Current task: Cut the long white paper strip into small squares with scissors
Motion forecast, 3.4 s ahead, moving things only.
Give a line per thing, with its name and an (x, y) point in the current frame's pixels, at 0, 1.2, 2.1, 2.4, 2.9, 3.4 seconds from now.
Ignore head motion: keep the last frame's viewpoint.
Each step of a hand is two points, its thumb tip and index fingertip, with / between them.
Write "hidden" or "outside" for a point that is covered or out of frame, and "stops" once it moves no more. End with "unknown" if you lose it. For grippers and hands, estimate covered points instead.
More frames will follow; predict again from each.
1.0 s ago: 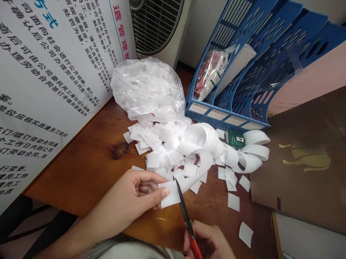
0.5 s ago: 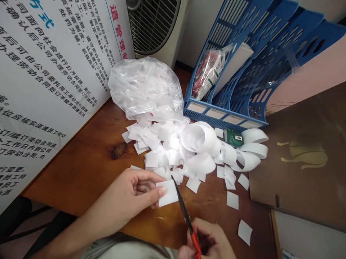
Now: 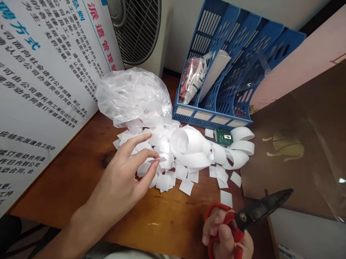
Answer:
red-handled scissors: hidden (240, 207) (202, 199) (199, 196) (200, 193) (199, 192)
long white paper strip: (203, 150) (206, 152) (205, 166) (203, 165) (206, 165) (208, 165)
small white paper square: (156, 159) (201, 206) (175, 215) (178, 209) (182, 207) (182, 202)
left hand: (156, 165)/(158, 164) (195, 200)/(200, 210) (182, 213)/(181, 199) (185, 207)/(182, 200) (186, 203)/(181, 205) (187, 198)/(184, 198)

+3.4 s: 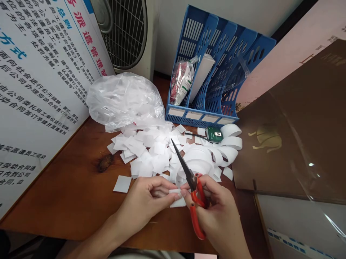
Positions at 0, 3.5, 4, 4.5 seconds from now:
red-handled scissors: (192, 187) hidden hidden (283, 248)
long white paper strip: (200, 161) (201, 166) (207, 170) (207, 170)
small white paper square: (177, 198) (162, 202) (160, 192) hidden
left hand: (181, 193)/(179, 194) (166, 198)/(164, 196) (160, 189)/(159, 186) (174, 199)/(179, 199)

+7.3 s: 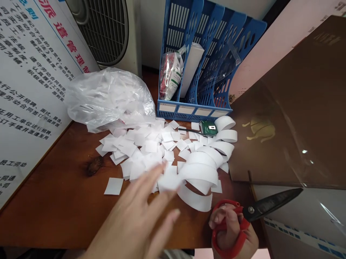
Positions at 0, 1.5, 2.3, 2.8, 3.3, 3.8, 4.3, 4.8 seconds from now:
red-handled scissors: (249, 212) (250, 212) (250, 212) (248, 212) (238, 204) (191, 199) (186, 193) (195, 181)
long white paper strip: (204, 165) (204, 165) (204, 165) (204, 165) (200, 163) (195, 162) (195, 159) (195, 156)
small white paper square: hidden hidden (165, 177) (162, 168) (174, 192) (180, 228) (178, 224) (176, 206)
left hand: (168, 216)/(182, 196) (150, 189)/(151, 194) (162, 183)/(166, 180) (157, 167)/(157, 163) (167, 191)/(169, 175) (182, 227)/(174, 210) (178, 220)/(168, 223) (175, 193)/(176, 204)
right hand: (225, 208)/(224, 211) (225, 207)/(225, 213) (226, 207)/(226, 216) (225, 205)/(224, 210) (207, 205)/(217, 211) (196, 222)/(193, 211) (183, 222)/(187, 206) (183, 198)/(192, 192)

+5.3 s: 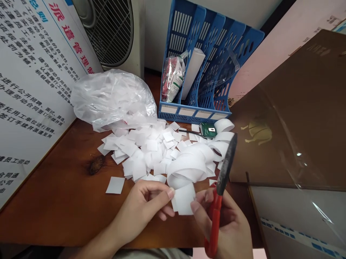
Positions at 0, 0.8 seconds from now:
left hand: (177, 189)/(179, 204) (180, 191)/(190, 196)

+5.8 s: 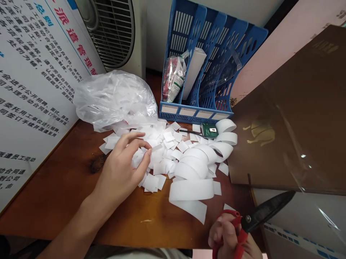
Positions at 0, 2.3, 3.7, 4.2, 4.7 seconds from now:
red-handled scissors: (246, 222) (171, 208) (167, 201) stops
long white paper strip: (199, 165) (190, 144) (207, 121) (188, 130) (191, 104)
small white paper square: (154, 150) (129, 127) (141, 155) (138, 160) (151, 158)
left hand: (148, 151)/(149, 149) (126, 117)/(125, 117) (139, 139)/(142, 136) (135, 143)/(137, 138) (148, 148)/(149, 141)
right hand: (221, 215)/(221, 221) (191, 223)/(177, 204) outside (197, 136)/(195, 126) (234, 86)/(254, 56)

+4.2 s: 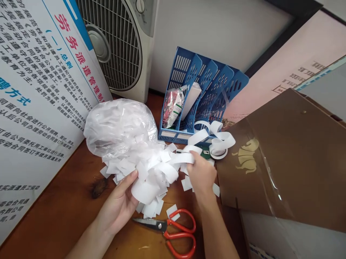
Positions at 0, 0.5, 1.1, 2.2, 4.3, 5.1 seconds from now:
red-handled scissors: (167, 229) (167, 229) (167, 229) (167, 229) hidden (178, 228)
long white paper strip: (187, 155) (190, 134) (190, 141) (182, 136) stops
small white paper square: (143, 189) (154, 186) (154, 202) (168, 193) (156, 194) (158, 194)
left hand: (140, 172)/(142, 167) (151, 177)/(152, 167) (153, 192)/(149, 205) (168, 198)/(168, 194) (160, 181)/(157, 179) (158, 193)/(158, 193)
right hand: (194, 161)/(193, 151) (225, 128)/(240, 106) (183, 189)/(181, 183) (173, 191)/(174, 186) unknown

